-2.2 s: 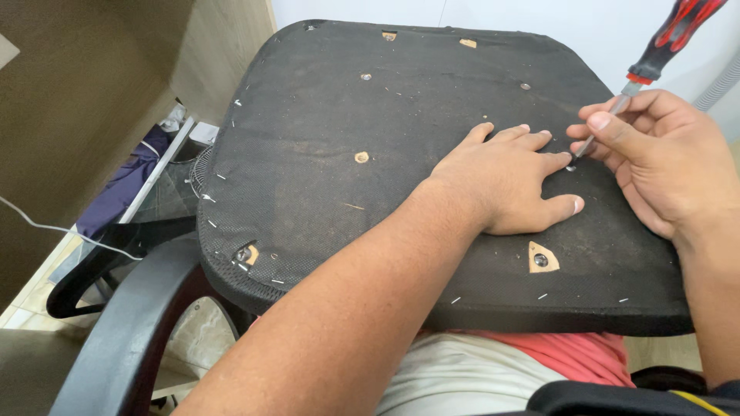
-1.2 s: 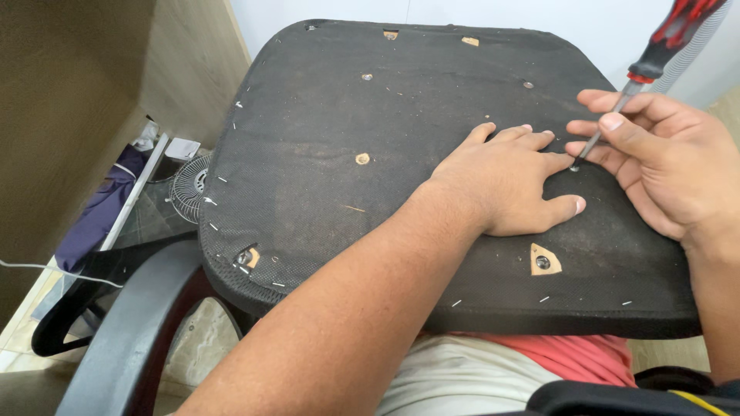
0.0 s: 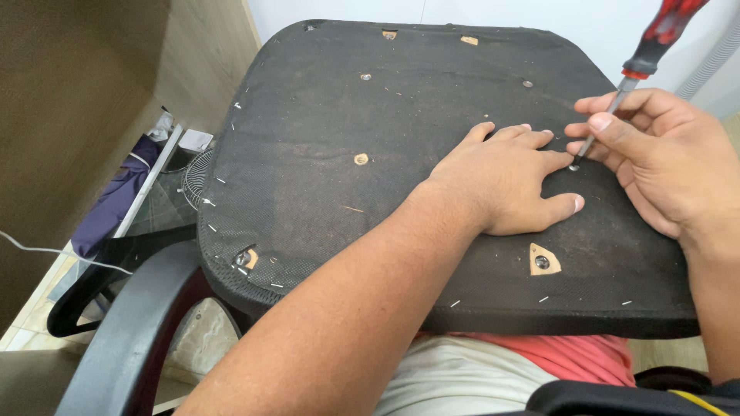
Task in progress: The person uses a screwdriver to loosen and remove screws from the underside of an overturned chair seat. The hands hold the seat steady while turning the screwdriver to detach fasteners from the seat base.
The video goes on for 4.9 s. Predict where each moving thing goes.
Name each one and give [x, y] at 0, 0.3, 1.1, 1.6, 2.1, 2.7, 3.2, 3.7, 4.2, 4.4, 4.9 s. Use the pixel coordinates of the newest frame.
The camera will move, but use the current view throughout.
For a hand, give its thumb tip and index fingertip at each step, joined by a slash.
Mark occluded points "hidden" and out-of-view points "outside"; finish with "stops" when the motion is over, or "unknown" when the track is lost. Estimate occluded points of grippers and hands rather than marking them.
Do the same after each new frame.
left hand: [575, 206]/[566, 152] [575, 206]/[566, 152] [563, 201]/[561, 158] [498, 67]/[539, 115] [499, 66]/[508, 86] [558, 204]/[558, 170] stops

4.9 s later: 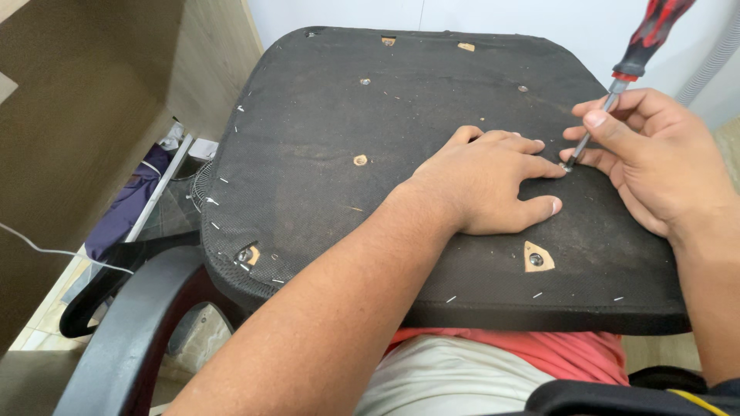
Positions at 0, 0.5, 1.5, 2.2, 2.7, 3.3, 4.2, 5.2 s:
right hand: [596, 113]/[593, 107] [602, 118]/[593, 114] [586, 122]/[584, 113] [591, 121]/[577, 115] [585, 127]/[579, 116] [588, 123]/[576, 116] [594, 123]/[583, 114] [589, 123]/[585, 113]

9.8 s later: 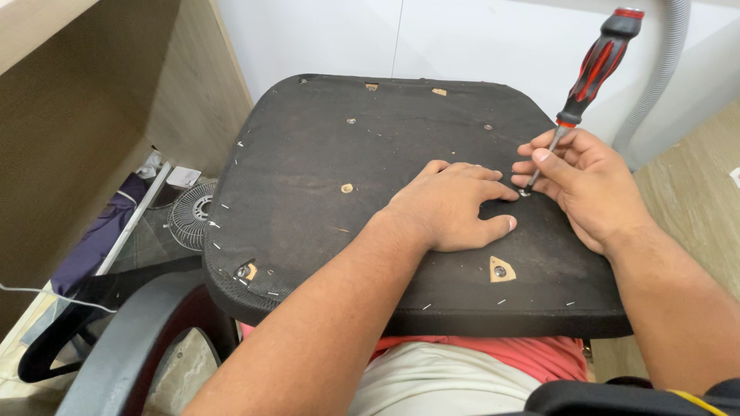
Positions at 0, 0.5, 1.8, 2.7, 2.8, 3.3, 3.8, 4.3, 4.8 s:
red and black screwdriver: [568, 118] [562, 117] [554, 119] [556, 118] [550, 116] [552, 117] [563, 114] [554, 114] [540, 113]
left hand: [509, 227]/[510, 200] [508, 226]/[509, 199] [428, 160]/[418, 139] [465, 200]/[463, 186] [465, 201]/[463, 187] [463, 202]/[461, 190] [278, 116]/[330, 93] [446, 168]/[436, 164] [498, 214]/[493, 182]
right hand: [541, 153]/[538, 144] [543, 153]/[534, 148] [533, 157]/[530, 151] [528, 155]/[529, 151] [531, 154]/[524, 152] [531, 155]/[521, 151] [531, 152]/[532, 148] [528, 151]/[533, 152] [519, 150]/[518, 148]

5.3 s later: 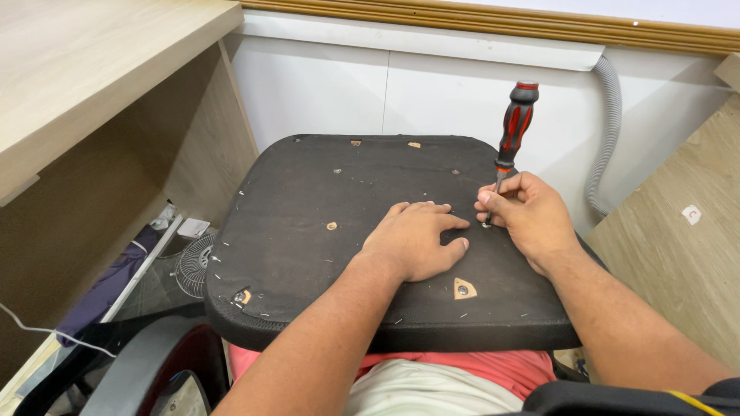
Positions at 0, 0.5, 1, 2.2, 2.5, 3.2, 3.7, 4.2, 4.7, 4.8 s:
red and black screwdriver: [504, 162] [506, 159] [503, 158] [492, 159] [495, 163] [497, 158] [489, 160] [500, 158] [489, 159] [490, 158]
right hand: [485, 194]/[491, 195] [489, 192]/[489, 190] [490, 193]/[486, 193] [484, 192]/[476, 187] stops

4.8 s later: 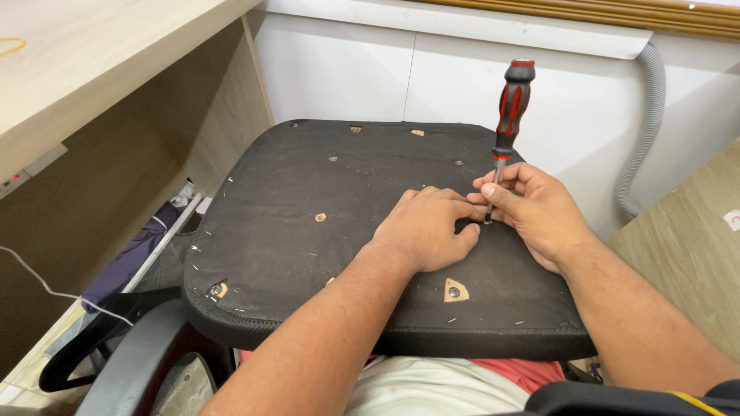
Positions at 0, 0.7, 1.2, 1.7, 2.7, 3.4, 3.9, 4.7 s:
red and black screwdriver: [503, 150] [504, 149] [507, 151] [508, 151] [522, 151] [512, 149] [513, 151] [506, 154]
left hand: [474, 231]/[478, 216] [474, 231]/[478, 220] [473, 232]/[479, 218] [263, 141]/[308, 125] [478, 244]/[480, 216] [480, 248]/[478, 218] [478, 240]/[475, 215] [477, 243]/[479, 213]
right hand: [491, 185]/[486, 183] [493, 187]/[481, 181] [494, 184]/[486, 181] [488, 183]/[487, 180] [499, 185]/[501, 176] [493, 186]/[489, 181] stops

